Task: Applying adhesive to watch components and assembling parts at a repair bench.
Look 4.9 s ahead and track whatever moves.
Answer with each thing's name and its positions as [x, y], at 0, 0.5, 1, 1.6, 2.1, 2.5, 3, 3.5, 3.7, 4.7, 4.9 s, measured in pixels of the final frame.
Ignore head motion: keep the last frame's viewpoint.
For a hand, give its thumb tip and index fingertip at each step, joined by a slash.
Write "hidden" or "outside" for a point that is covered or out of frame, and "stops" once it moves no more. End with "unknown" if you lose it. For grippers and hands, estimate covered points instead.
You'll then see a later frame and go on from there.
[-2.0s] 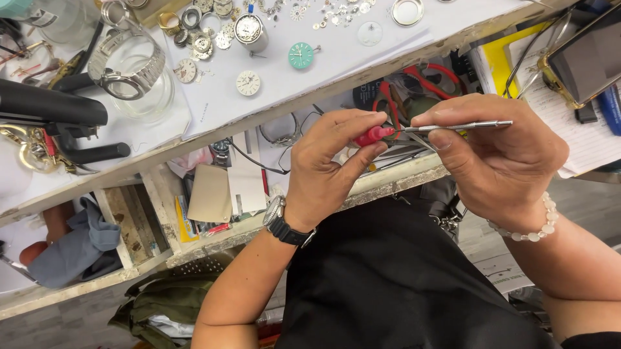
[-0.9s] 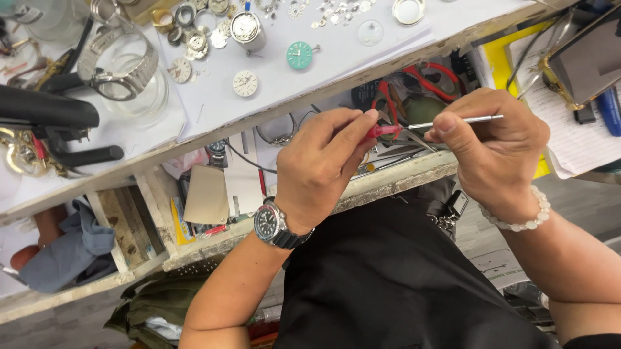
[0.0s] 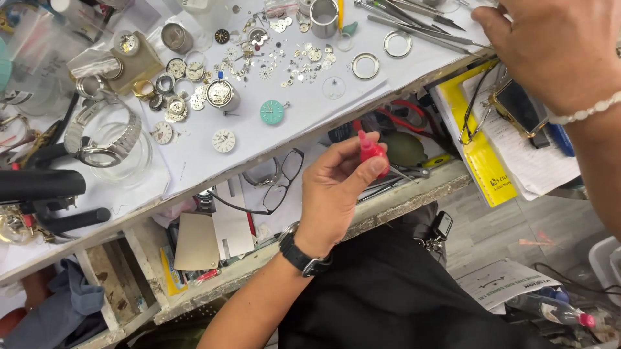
red adhesive bottle: [373, 155] [434, 151] [406, 159] [383, 157] [375, 167] [364, 178] [373, 170] [492, 82] [575, 22] [454, 10] [453, 11]
clear round watch crystal: hidden hidden hidden [496, 27] [456, 46] [416, 65] [411, 60] stops
left hand: [382, 164]/[375, 137] [434, 158]/[432, 135] [407, 162]/[409, 143] [382, 160]/[382, 141] [372, 169]/[373, 151] [361, 179]/[360, 164] [369, 173]/[367, 154] [441, 112]/[452, 87] [418, 183]/[422, 165] [379, 185]/[380, 169] [379, 185]/[379, 169]

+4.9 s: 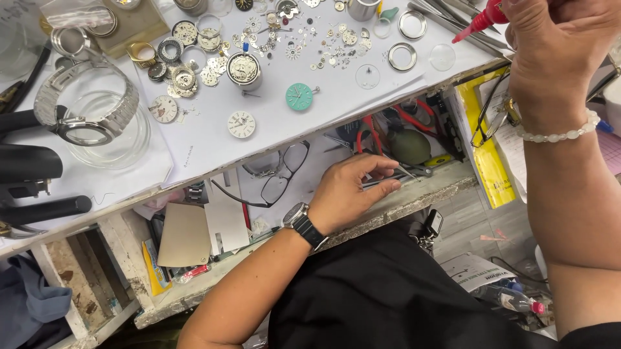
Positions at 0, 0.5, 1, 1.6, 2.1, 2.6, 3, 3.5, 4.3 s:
red adhesive bottle: [495, 13] [501, 13] [507, 12] [502, 15] [510, 17] [518, 20] [524, 22] [515, 14] [503, 15]
right hand: outside/[518, 6] outside/[531, 11] outside/[540, 16] outside/[535, 21] [575, 19]/outside unknown

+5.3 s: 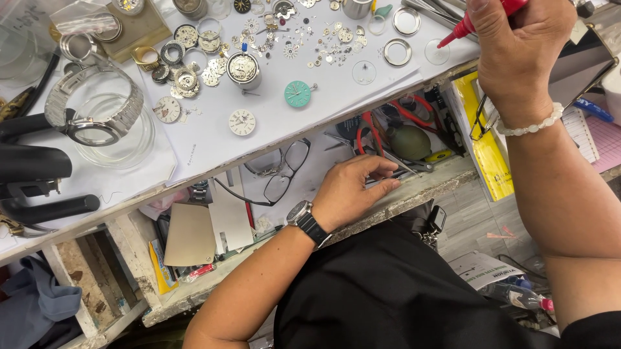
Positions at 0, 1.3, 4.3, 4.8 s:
red adhesive bottle: [483, 15] [403, 176] hidden hidden
left hand: [396, 183]/[396, 170] [400, 180]/[404, 150] [334, 234]/[325, 235] [335, 224]/[325, 225]
right hand: outside/[493, 26] [387, 186]/[414, 162] outside outside

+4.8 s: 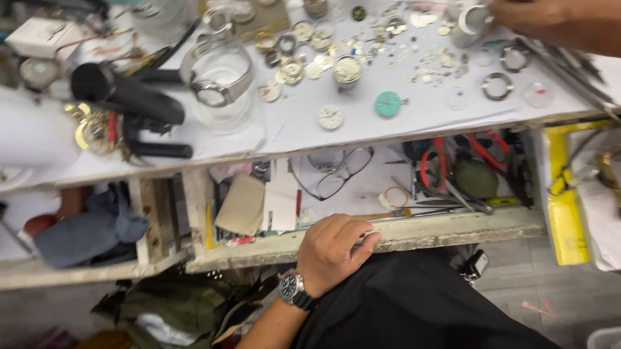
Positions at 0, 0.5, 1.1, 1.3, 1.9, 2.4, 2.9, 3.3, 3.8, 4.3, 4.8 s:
yellow applicator stick: hidden hidden [388, 262] [390, 265] [400, 252] [416, 244] [427, 226] [428, 225] [497, 202] [553, 196] [609, 146]
steel watch case with metal bracelet: [216, 76] [216, 76] [216, 76] [216, 76] [216, 76] [216, 76] [231, 66] [229, 57] [361, 215] [399, 199] [408, 195]
left hand: [379, 234]/[368, 231] [372, 244]/[358, 206] [384, 260]/[365, 265] [380, 257]/[364, 266] [363, 245]/[354, 259] [345, 228]/[347, 242] [232, 105]/[210, 92] [224, 81]/[210, 93] [327, 254]/[329, 241] [379, 210]/[381, 206] [385, 205]/[389, 204]
right hand: [586, 17]/[581, 31] [486, 176]/[494, 181] [409, 252]/[404, 247] [412, 256]/[406, 248] [418, 248]/[411, 242] [429, 241]/[424, 235] [433, 222]/[434, 219] [433, 221]/[432, 219] [486, 210]/[492, 201] [543, 190]/[559, 178] [595, 157]/[602, 149]

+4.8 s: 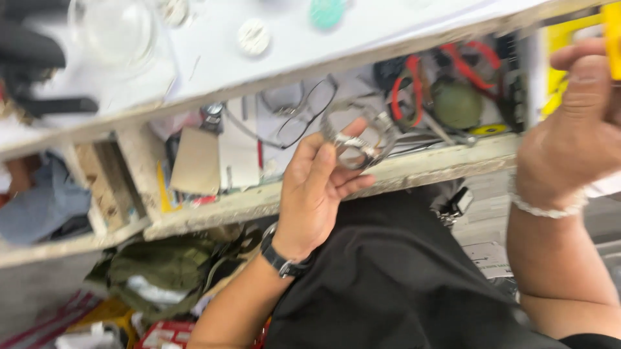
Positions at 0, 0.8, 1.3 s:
yellow applicator stick: [613, 41] [572, 3] outside
steel watch case with metal bracelet: [357, 134] [372, 128] [368, 130]
left hand: [330, 149]/[340, 148] [348, 142]/[357, 135] [342, 147]/[351, 139]
right hand: [593, 59]/[604, 45] [569, 3]/outside [561, 5]/outside

